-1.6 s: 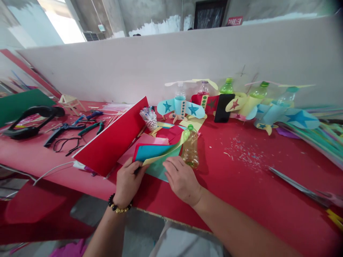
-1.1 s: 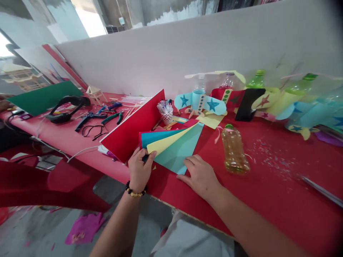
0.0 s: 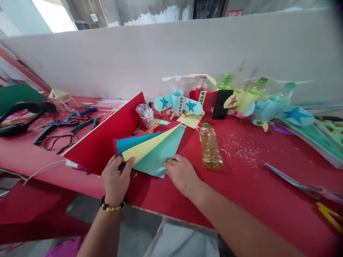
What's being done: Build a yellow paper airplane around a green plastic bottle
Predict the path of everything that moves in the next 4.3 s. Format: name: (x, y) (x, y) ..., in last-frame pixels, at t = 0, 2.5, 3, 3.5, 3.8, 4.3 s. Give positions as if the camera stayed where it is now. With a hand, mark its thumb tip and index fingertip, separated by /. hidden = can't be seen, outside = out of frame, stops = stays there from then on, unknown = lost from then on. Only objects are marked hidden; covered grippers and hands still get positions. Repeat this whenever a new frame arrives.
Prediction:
empty green plastic bottle: (210, 146) (210, 146) (210, 135) (204, 132) (202, 134) (202, 134)
light blue paper sheet: (162, 154) hidden hidden (255, 244) (245, 227) (235, 206)
stack of colored paper: (144, 145) (143, 155) stops
left hand: (133, 157)/(129, 165) (198, 176)/(207, 163) (215, 164)/(216, 159) (183, 146)/(195, 144) (208, 227)/(214, 193) (196, 240)/(213, 226)

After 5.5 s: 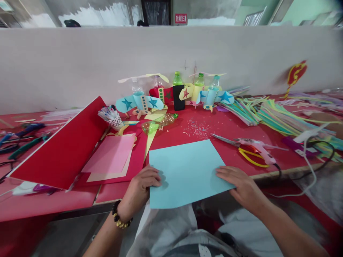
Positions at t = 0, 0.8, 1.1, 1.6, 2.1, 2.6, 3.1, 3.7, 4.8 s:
light blue paper sheet: (188, 173) (186, 159) (185, 159) (185, 158) (185, 158) (188, 166) (187, 159) stops
left hand: (160, 183)/(161, 188) (157, 173)/(153, 179) (158, 175)/(152, 180) (158, 174)/(151, 181) (156, 175)/(152, 176) (154, 182)/(157, 182) (157, 174)/(153, 178) (158, 178)/(155, 176) (157, 175)/(151, 180)
right hand: (234, 186)/(215, 175) (222, 165)/(230, 172) (221, 165)/(229, 171) (221, 165)/(229, 170) (221, 165)/(227, 169) (228, 177)/(227, 176) (224, 169)/(231, 175) (225, 171)/(226, 171) (222, 167)/(229, 172)

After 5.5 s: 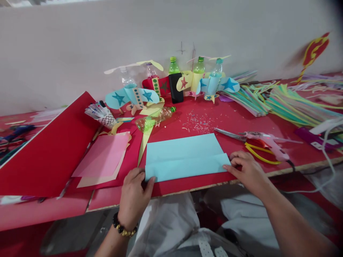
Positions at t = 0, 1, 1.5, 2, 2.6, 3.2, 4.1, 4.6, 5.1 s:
left hand: (153, 176)/(149, 180) (155, 180)/(167, 165) (199, 201)/(200, 176) (196, 197)/(198, 175) (191, 195)/(198, 176) (191, 195)/(196, 176) (167, 198)/(164, 183) (166, 197)/(163, 179) (161, 199)/(160, 182)
right hand: (224, 164)/(233, 170) (224, 164)/(232, 169) (223, 165)/(232, 169) (223, 164)/(234, 170) (194, 189)/(189, 167) (202, 194)/(202, 165) (206, 190)/(212, 162) (208, 191)/(210, 167) (221, 181)/(229, 161)

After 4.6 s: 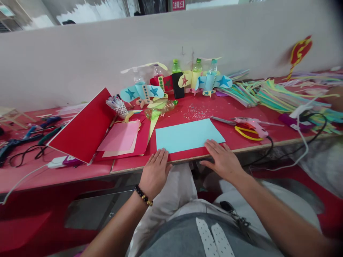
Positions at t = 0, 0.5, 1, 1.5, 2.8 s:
light blue paper sheet: (188, 135) (186, 136) (184, 135) (182, 136) (176, 133)
left hand: (170, 164)/(167, 152) (166, 165)/(165, 154) (166, 168)/(165, 156) (168, 156)/(167, 150) (175, 156)/(175, 144)
right hand: (202, 160)/(204, 144) (213, 153)/(220, 140) (187, 161)/(190, 143) (249, 132)/(251, 123) (247, 124)/(242, 119)

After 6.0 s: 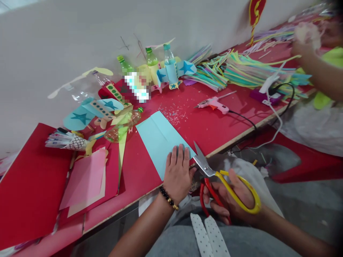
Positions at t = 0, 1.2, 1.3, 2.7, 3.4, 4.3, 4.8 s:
light blue paper sheet: (162, 141) (164, 140) (165, 140) (168, 149) (166, 166) (162, 178) (159, 191)
scissors with red and yellow handles: (212, 175) (207, 168) (208, 168) (202, 172) (198, 181) (192, 179) (190, 174)
left hand: (194, 167)/(189, 149) (192, 171)/(190, 153) (192, 173)/(190, 155) (184, 156)/(179, 139) (182, 177)/(178, 156) (178, 157)/(175, 142) (177, 170)/(174, 151)
right hand: (227, 169)/(210, 194) (221, 164)/(204, 185) (221, 164)/(205, 186) (217, 167)/(198, 188) (215, 173)/(193, 195) (209, 172)/(188, 194) (206, 167)/(187, 186)

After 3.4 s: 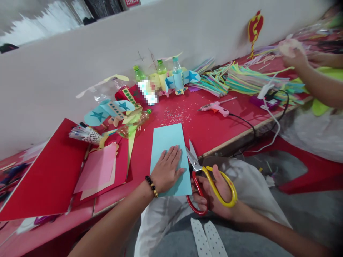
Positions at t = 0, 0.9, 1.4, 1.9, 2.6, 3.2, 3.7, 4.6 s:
light blue paper sheet: (170, 159) (165, 170) (162, 181) (159, 186) (158, 163) (152, 150) (151, 147) (144, 148)
scissors with red and yellow handles: (199, 169) (194, 167) (191, 163) (191, 162) (198, 144) (189, 125) stops
light blue paper strip: hidden hidden hidden hidden hidden hidden (170, 158) (192, 141)
left hand: (185, 169)/(182, 151) (182, 152)/(179, 139) (180, 163)/(178, 147) (179, 168)/(177, 151) (173, 146)/(170, 135) (167, 172)/(160, 151) (168, 184)/(162, 158) (173, 162)/(166, 144)
right hand: (215, 165)/(194, 183) (209, 164)/(190, 182) (206, 159)/(189, 174) (206, 157)/(187, 172) (203, 147)/(199, 154) (192, 131)/(196, 125) (184, 169)/(170, 165) (195, 142)/(197, 139)

